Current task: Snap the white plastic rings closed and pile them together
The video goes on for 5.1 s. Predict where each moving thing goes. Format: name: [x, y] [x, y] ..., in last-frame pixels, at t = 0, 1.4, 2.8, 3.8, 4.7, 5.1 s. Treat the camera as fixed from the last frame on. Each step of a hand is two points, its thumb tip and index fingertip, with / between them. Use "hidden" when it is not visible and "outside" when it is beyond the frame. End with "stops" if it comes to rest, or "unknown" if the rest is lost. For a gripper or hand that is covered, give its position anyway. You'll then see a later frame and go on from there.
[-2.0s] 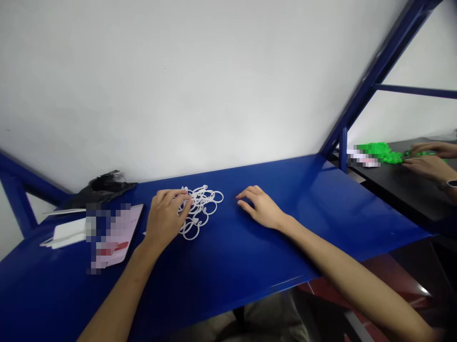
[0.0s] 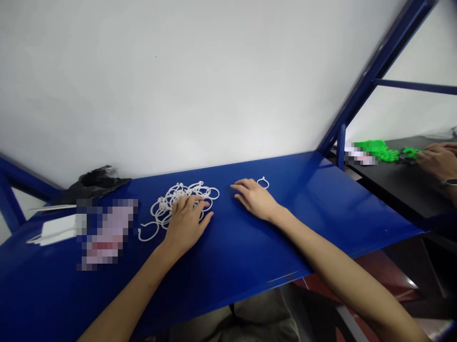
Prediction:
white plastic snap ring: hidden [218, 212] [268, 185] stops
white plastic snap ring: hidden hidden hidden [222, 207] [222, 219] [223, 227]
left hand: [210, 212]/[209, 205] [215, 210]/[217, 210] [207, 213]/[206, 209] [210, 209]/[212, 201] [216, 210]/[214, 211] [213, 213]/[213, 222]
right hand: [237, 194]/[230, 186] [223, 213]/[222, 212] [238, 195]/[236, 191] [228, 212]/[224, 203] [224, 214]/[224, 216] [226, 221]/[221, 225]

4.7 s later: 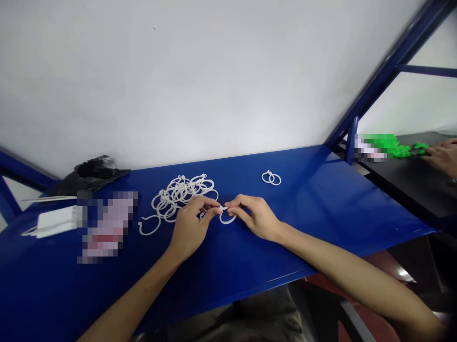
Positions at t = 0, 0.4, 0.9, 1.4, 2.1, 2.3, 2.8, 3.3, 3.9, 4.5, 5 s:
white plastic snap ring: [227, 215] [228, 223] [274, 179] [279, 189] stops
white plastic snap ring: hidden hidden hidden [230, 208] [228, 208] [227, 210] [224, 213] [258, 180] [272, 174] stops
white plastic snap ring: hidden hidden hidden hidden hidden hidden hidden hidden [218, 195] [230, 202] [231, 215]
left hand: [221, 205]/[218, 206] [217, 208]/[217, 217] [209, 205]/[207, 198] [218, 212]/[226, 216] [220, 205]/[220, 205] [220, 205]/[221, 206] [217, 208]/[222, 214] [205, 196]/[206, 184] [214, 205]/[217, 202] [219, 210]/[227, 203] [223, 211]/[224, 213]
right hand: [230, 210]/[229, 212] [231, 217]/[226, 221] [271, 169]/[270, 169] [234, 200]/[230, 194] [230, 207]/[230, 202] [230, 207]/[231, 206] [230, 212]/[229, 217] [259, 173]/[254, 173] [270, 168]/[270, 167] [236, 200]/[232, 194] [228, 212]/[225, 216]

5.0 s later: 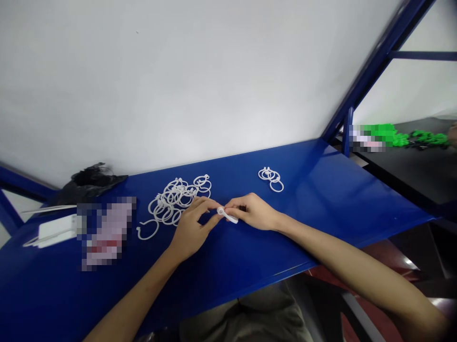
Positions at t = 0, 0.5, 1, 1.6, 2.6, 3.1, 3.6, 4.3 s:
white plastic snap ring: [228, 215] [225, 210] [223, 216] [268, 170] hidden hidden hidden hidden
white plastic snap ring: hidden hidden hidden hidden [227, 206] [225, 211] [226, 217] [267, 170]
left hand: [220, 211]/[221, 212] [219, 207]/[215, 209] [216, 210]/[213, 217] [204, 204]/[201, 200] [217, 207]/[218, 205] [219, 208]/[218, 212] [220, 213]/[217, 220] [196, 209]/[198, 208]
right hand: [225, 212]/[223, 216] [228, 206]/[226, 204] [228, 213]/[226, 217] [271, 165]/[268, 162] [231, 200]/[229, 199] [228, 208]/[228, 209] [229, 212]/[224, 214] [270, 167]/[267, 167]

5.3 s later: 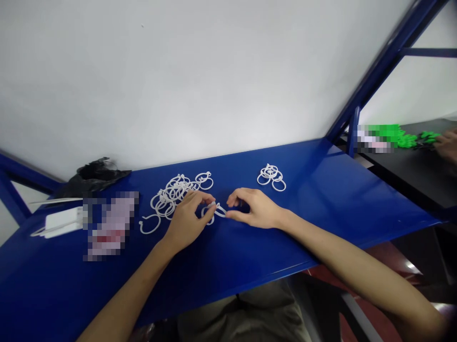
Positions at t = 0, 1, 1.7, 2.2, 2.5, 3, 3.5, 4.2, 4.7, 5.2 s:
white plastic snap ring: [221, 211] [224, 206] [230, 201] [262, 181] [261, 182] [261, 182] [261, 182] hidden hidden hidden
white plastic snap ring: [208, 216] [208, 216] [208, 216] [207, 209] [208, 207] [226, 214] [229, 218] [257, 177] [269, 173] hidden
white plastic snap ring: hidden hidden hidden hidden hidden hidden hidden hidden [197, 196] [218, 208]
left hand: [213, 205]/[213, 203] [216, 203]/[216, 205] [220, 207]/[220, 204] [211, 208]/[212, 204] [215, 204]/[214, 202] [223, 209]/[217, 209] [217, 208]/[215, 211] [194, 192]/[190, 183] [193, 192]/[193, 192] [211, 202]/[210, 207]
right hand: [226, 217]/[229, 207] [229, 207]/[227, 205] [234, 199]/[228, 200] [272, 171]/[268, 173] [258, 172]/[256, 172] [230, 209]/[226, 209] [229, 212]/[219, 213] [257, 171]/[251, 167] [266, 168]/[266, 168] [223, 212]/[222, 205]

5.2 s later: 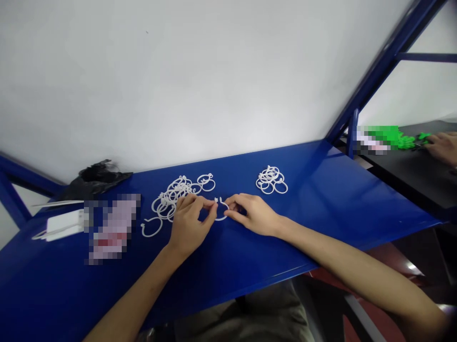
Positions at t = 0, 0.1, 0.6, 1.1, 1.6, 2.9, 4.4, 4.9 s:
white plastic snap ring: [221, 210] [223, 209] [225, 213] [227, 218] [261, 174] hidden hidden hidden
white plastic snap ring: hidden hidden hidden hidden hidden [227, 205] [281, 185] [282, 187]
white plastic snap ring: hidden hidden hidden hidden hidden hidden [204, 190] [212, 194]
left hand: [214, 204]/[213, 209] [217, 206]/[215, 210] [221, 208]/[219, 216] [222, 213]/[221, 221] [194, 194]/[189, 188] [224, 212]/[224, 214] [211, 204]/[212, 203] [213, 203]/[215, 204]
right hand: [226, 214]/[224, 207] [229, 209]/[226, 206] [231, 211]/[229, 211] [231, 216]/[230, 218] [265, 169]/[258, 164] [233, 202]/[234, 200] [278, 174]/[274, 177] [272, 170]/[269, 170]

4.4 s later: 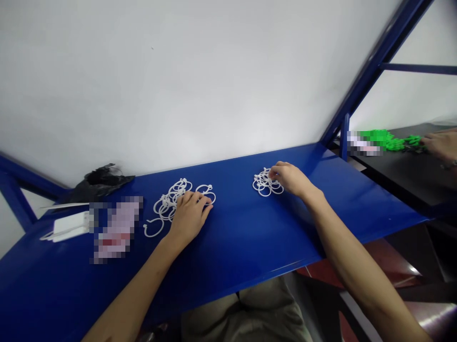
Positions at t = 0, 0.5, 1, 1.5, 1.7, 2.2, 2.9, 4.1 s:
white plastic snap ring: [207, 198] [213, 197] [226, 206] [230, 211] [230, 211] [225, 209] [229, 212] hidden
white plastic snap ring: [204, 191] [211, 194] [222, 202] [226, 198] [226, 198] [226, 198] [226, 198] [217, 210]
left hand: [211, 204]/[211, 203] [213, 203]/[214, 204] [225, 214]/[226, 211] [222, 207]/[222, 203] [223, 208]/[223, 207] [219, 205]/[214, 209] [224, 208]/[223, 208] [220, 210]/[223, 207]
right hand: [275, 175]/[270, 178] [268, 172]/[265, 172] [229, 203]/[228, 202] [234, 204]/[230, 205] [230, 205]/[230, 205] [230, 207]/[226, 201] [232, 209]/[226, 210] [240, 195]/[237, 192]

